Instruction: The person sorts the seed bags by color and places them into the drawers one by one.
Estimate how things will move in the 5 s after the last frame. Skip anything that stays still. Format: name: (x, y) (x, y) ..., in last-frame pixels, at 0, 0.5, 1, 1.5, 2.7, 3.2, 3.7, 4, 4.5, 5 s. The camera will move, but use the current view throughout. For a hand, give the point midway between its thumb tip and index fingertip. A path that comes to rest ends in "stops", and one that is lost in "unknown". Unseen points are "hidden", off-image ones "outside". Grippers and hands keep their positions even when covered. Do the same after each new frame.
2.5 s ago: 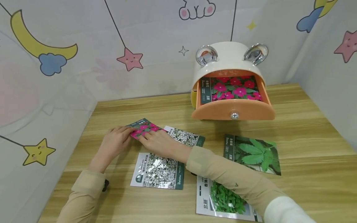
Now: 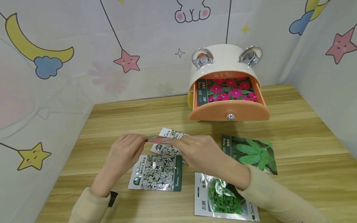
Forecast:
pink flower seed bag: (159, 140) (171, 142) (182, 143) (198, 144) (229, 129) (233, 116) (235, 110) (234, 105) (233, 100) (231, 96)
left hand: (143, 140) (151, 143) (161, 144) (171, 144) (193, 135) (194, 122) (195, 113) (196, 108) (198, 103) (202, 100)
right hand: (172, 144) (188, 147) (205, 147) (222, 148) (270, 136) (273, 123) (276, 116) (270, 108) (259, 104) (256, 100)

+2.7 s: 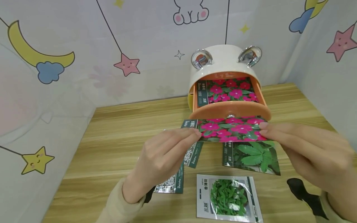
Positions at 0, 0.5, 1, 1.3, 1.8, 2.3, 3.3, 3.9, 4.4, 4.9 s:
pink flower seed bag: (228, 130) (233, 119) (235, 113) (235, 109) (234, 102) (231, 98) (229, 95) stops
left hand: (192, 137) (194, 124) (194, 114) (195, 109) (197, 104) (202, 101) (202, 100) (201, 98) (201, 97) (193, 92)
right hand: (271, 136) (274, 123) (276, 116) (269, 109) (259, 104) (256, 101) (251, 98) (250, 96) (252, 96) (256, 98)

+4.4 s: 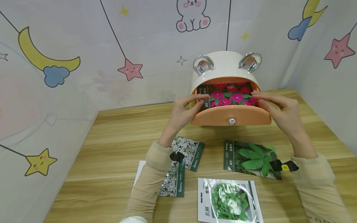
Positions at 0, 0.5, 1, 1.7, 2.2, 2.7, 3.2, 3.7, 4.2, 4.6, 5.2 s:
orange drawer with silver knob: (231, 114) (231, 114) (231, 114) (231, 114) (232, 114) (231, 114) (230, 113) (230, 111) (230, 108) (229, 104) (228, 99)
left hand: (203, 101) (195, 95) (189, 89) (189, 84) stops
right hand: (252, 100) (256, 102) (253, 106) (230, 126) (224, 126) (222, 125) (223, 124) (223, 121) (222, 117) (222, 113) (221, 107)

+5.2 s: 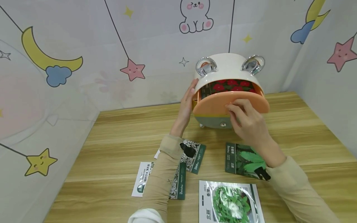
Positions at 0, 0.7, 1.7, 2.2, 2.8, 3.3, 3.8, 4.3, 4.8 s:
orange drawer with silver knob: (231, 102) (230, 97) (228, 92) stops
yellow drawer with silver knob: (219, 115) (219, 115) (219, 115) (219, 115) (219, 115) (219, 115) (226, 110) stops
right hand: (224, 109) (223, 103) (222, 97) (222, 96) (221, 97) (221, 108) (220, 113) stops

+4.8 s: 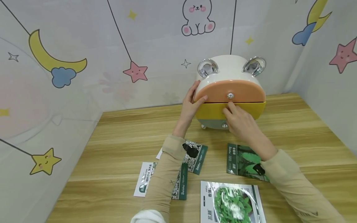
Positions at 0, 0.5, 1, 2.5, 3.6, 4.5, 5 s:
yellow drawer with silver knob: (229, 111) (230, 112) (229, 114) (231, 116) (232, 119) (233, 121) (233, 123)
right hand: (222, 115) (223, 117) (223, 119) (225, 126) (226, 131) (226, 137) (225, 140)

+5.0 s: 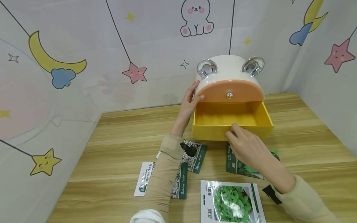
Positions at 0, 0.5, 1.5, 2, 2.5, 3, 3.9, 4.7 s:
right hand: (224, 139) (226, 141) (227, 144) (226, 146) (222, 151) (222, 158) (225, 167) (228, 182)

